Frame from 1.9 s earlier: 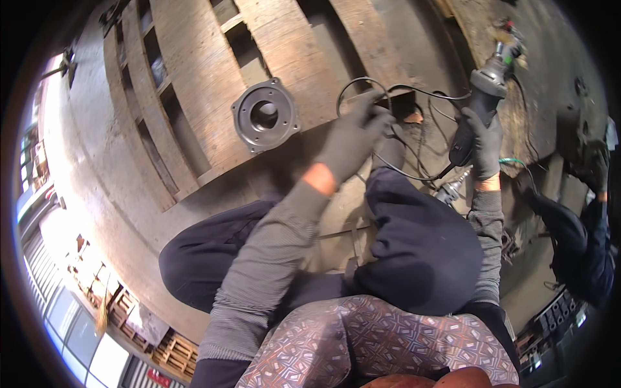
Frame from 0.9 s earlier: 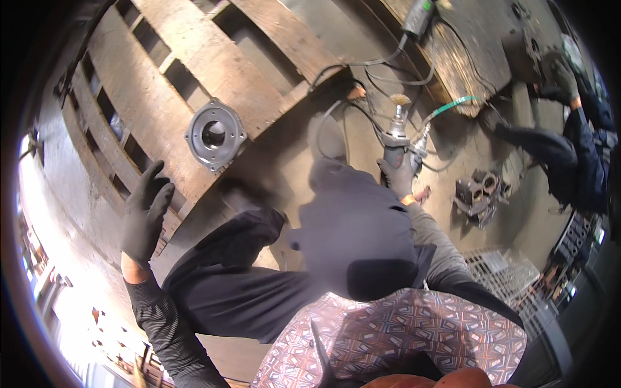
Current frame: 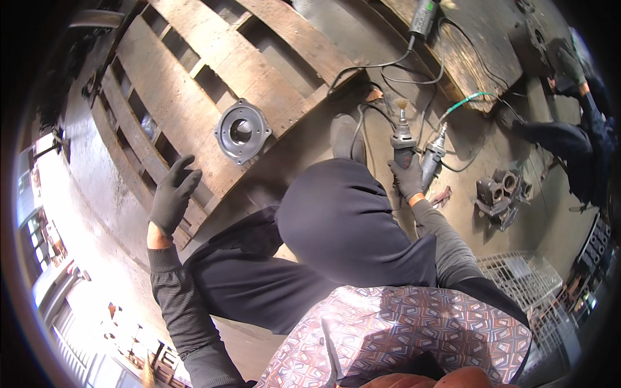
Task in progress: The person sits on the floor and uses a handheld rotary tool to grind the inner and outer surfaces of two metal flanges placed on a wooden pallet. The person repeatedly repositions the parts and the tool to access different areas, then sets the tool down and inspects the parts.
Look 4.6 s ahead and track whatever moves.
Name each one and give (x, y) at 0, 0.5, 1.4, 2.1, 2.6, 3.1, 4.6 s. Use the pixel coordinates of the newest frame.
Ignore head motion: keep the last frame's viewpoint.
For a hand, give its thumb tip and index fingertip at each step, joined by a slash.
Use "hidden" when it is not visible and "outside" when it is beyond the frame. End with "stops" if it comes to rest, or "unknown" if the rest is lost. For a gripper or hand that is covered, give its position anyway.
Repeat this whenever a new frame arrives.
black rotary grinder with wire brush: (404, 154) (391, 136) (383, 139) stops
left hand: (197, 174)/(193, 160) (198, 172)/(195, 160) (225, 141)/(231, 143) (234, 152)/(232, 142) (235, 150)/(234, 141) (231, 139)/(235, 135) (202, 147)/(205, 139)
right hand: (389, 162)/(406, 160) (378, 146)/(394, 143) (293, 108)/(295, 100) (283, 131)/(282, 125) (284, 130)/(284, 126) (274, 116)/(274, 114) (397, 119)/(402, 117)

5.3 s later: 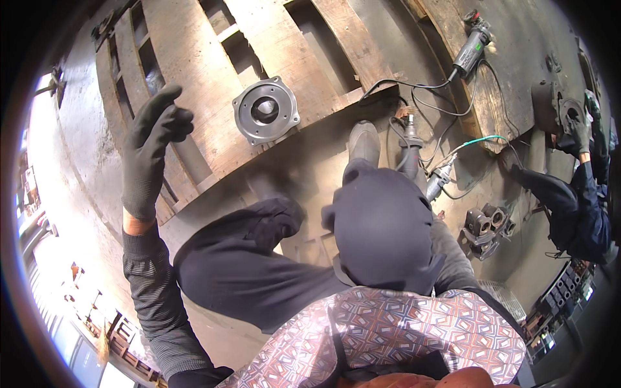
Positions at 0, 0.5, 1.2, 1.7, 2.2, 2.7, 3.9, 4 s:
black rotary grinder with wire brush: (410, 161) (440, 60) (157, 99) (187, 84) (208, 78) (244, 86) (233, 104) (234, 104)
left hand: (170, 109)/(179, 87) (448, 149)/(431, 87) (159, 65)/(201, 41) (196, 54)/(222, 47) (207, 44)/(250, 30) (251, 69)/(303, 56) (248, 95)/(294, 72) (248, 97)/(294, 73)
right hand: (398, 172)/(411, 168) (441, 124)/(461, 66) (267, 99)/(217, 28) (255, 94)/(257, 35) (257, 95)/(281, 24) (267, 81)/(270, 33) (260, 105)/(251, 62) (261, 105)/(250, 62)

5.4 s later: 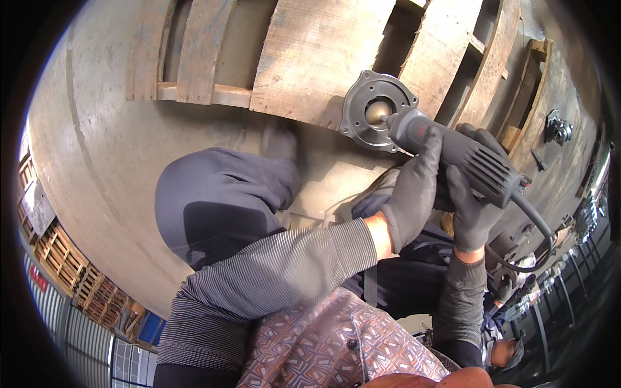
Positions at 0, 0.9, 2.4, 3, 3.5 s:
black rotary grinder with wire brush: (448, 149) (445, 150) (430, 139) (444, 146) (470, 181)
left hand: (430, 128)/(457, 146) (422, 128)/(451, 147) (416, 127)/(439, 140) (424, 130)/(449, 146) (464, 162)/(484, 171)
right hand: (447, 168)/(481, 132) (438, 169)/(475, 133) (427, 163)/(458, 129) (436, 165)/(470, 131) (469, 204)/(511, 176)

